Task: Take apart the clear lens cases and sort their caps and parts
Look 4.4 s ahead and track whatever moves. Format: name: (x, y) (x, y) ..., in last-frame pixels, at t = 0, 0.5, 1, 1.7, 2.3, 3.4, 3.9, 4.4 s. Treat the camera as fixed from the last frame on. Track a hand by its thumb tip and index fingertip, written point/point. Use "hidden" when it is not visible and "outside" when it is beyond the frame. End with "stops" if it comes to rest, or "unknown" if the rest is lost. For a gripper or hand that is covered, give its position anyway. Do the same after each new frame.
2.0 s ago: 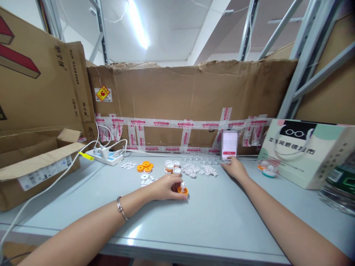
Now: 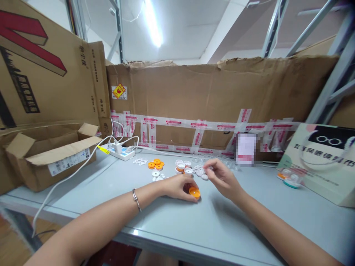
white lens holder stem: (206, 171) (198, 171) (196, 172) (194, 174) (192, 171) (186, 166) (185, 161) (185, 162)
white lens basket: hidden (203, 169) (198, 171) (196, 176) (198, 174) (215, 165) (207, 168) (207, 170)
left hand: (197, 205)/(197, 194) (200, 180)/(199, 171) (197, 175)/(199, 172) (195, 177)/(197, 178) (197, 176)/(195, 171) (191, 169)/(192, 164) (187, 162)/(190, 157) (186, 164)/(189, 158)
right hand: (203, 172)/(201, 171) (204, 170)/(204, 168) (200, 171)/(198, 171) (196, 175)/(192, 175) (198, 172)/(196, 174) (213, 163)/(215, 166) (206, 166)/(208, 168) (207, 167)/(209, 170)

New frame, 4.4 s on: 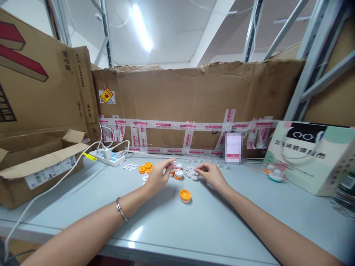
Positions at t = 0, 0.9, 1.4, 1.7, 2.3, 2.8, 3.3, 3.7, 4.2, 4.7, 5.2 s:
white lens holder stem: (172, 165) (182, 173) (183, 175) (183, 175) (183, 176) (183, 175) (181, 172) (180, 172) (184, 175) (213, 168) hidden
white lens basket: hidden (183, 174) (184, 177) (184, 177) (185, 178) (185, 176) (188, 177) (198, 168) hidden hidden hidden
left hand: (173, 166)/(176, 161) (181, 176)/(186, 172) (182, 178)/(186, 176) (183, 178)/(185, 177) (181, 178)/(185, 178) (182, 177)/(186, 174) (181, 176)/(183, 171) (181, 176)/(183, 171) (184, 180)/(188, 176) (182, 179)/(184, 173) (186, 210)/(184, 193)
right hand: (195, 169)/(197, 171) (183, 175)/(183, 175) (184, 172)/(181, 176) (184, 173)/(180, 177) (184, 175)/(180, 178) (184, 173)/(183, 176) (186, 172)/(188, 174) (197, 166)/(197, 165) (183, 175)/(181, 173) (211, 168)/(213, 171) (188, 198)/(189, 191)

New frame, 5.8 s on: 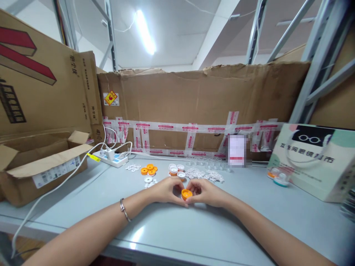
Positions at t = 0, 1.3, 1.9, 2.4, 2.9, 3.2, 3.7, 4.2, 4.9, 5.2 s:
orange lens case cap: (187, 194) (174, 180) hidden hidden hidden hidden (175, 180) stops
white gear ring: hidden (187, 199) (187, 198) (187, 196) (188, 195) (189, 195) (161, 174) (160, 175) stops
left hand: (188, 207)/(184, 194) (172, 181)/(177, 180) (184, 196)/(187, 199) (182, 192)/(187, 198) (184, 196)/(185, 197) (184, 196)/(184, 199) (161, 179)/(164, 180) (166, 183)/(167, 186) (187, 198)/(187, 202) (188, 198)/(185, 201)
right hand: (187, 204)/(188, 196) (189, 179)/(190, 182) (188, 210)/(187, 197) (186, 202)/(186, 195) (184, 206)/(186, 195) (185, 204)/(187, 195) (185, 207)/(186, 196) (189, 206)/(184, 196) (187, 207)/(188, 200) (187, 205)/(188, 200)

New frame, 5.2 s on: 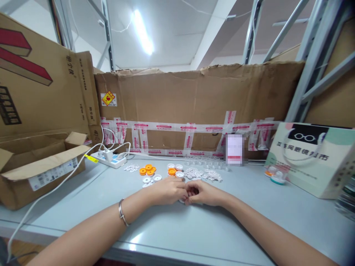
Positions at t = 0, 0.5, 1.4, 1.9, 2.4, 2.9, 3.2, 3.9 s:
white gear ring: (158, 177) (158, 177) (171, 178) hidden hidden hidden hidden (171, 176)
left hand: (186, 198)/(184, 200) (153, 180)/(153, 184) (167, 176)/(168, 181) (184, 196)/(184, 197) (185, 195)/(182, 193) (185, 193)/(179, 194) (178, 187)/(176, 188) (127, 178)/(128, 180)

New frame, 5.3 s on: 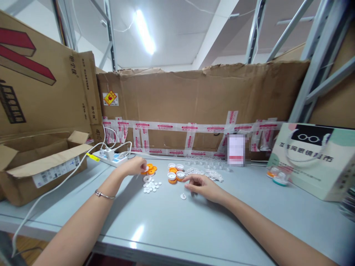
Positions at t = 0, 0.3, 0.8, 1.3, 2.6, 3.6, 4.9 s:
small white washer: (183, 197) (183, 197) (183, 197) (185, 196) (127, 166) hidden hidden
teal and white lens case cap: (280, 183) (280, 183) (280, 183) (280, 183) (245, 193) (186, 196) (184, 195)
clear lens case cup: (283, 174) (283, 174) (283, 174) (283, 174) (247, 185) (187, 184) (183, 181)
left hand: (141, 170)/(144, 172) (138, 169)/(141, 171) (152, 165)/(155, 166) (183, 195)/(188, 201) (122, 169)/(127, 167) (192, 203)/(184, 193) (190, 204)/(185, 193)
right hand: (184, 185)/(183, 184) (184, 186)/(183, 184) (185, 183)/(184, 184) (226, 162)/(229, 156) (238, 180)/(241, 177) (182, 188)/(187, 188) (189, 181)/(184, 176)

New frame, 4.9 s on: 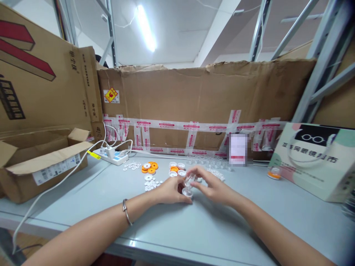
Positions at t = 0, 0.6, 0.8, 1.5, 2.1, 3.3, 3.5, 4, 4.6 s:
clear lens case cup: (191, 180) (204, 160) hidden hidden hidden hidden hidden hidden hidden
white lens holder with baskets: (188, 188) (187, 188) (187, 188) (186, 182) (193, 171) (187, 176) stops
left hand: (193, 203)/(187, 192) (192, 204)/(186, 194) (192, 204)/(186, 194) (189, 200)/(184, 192) (196, 196)/(192, 183) (187, 179)/(190, 179) (186, 180)/(189, 180) (186, 181)/(188, 181) (188, 180)/(190, 177)
right hand: (192, 180)/(187, 175) (202, 163)/(202, 157) (197, 161)/(200, 156) (190, 178)/(184, 179) (193, 172)/(187, 164) (189, 174)/(184, 176) (188, 175)/(185, 178) stops

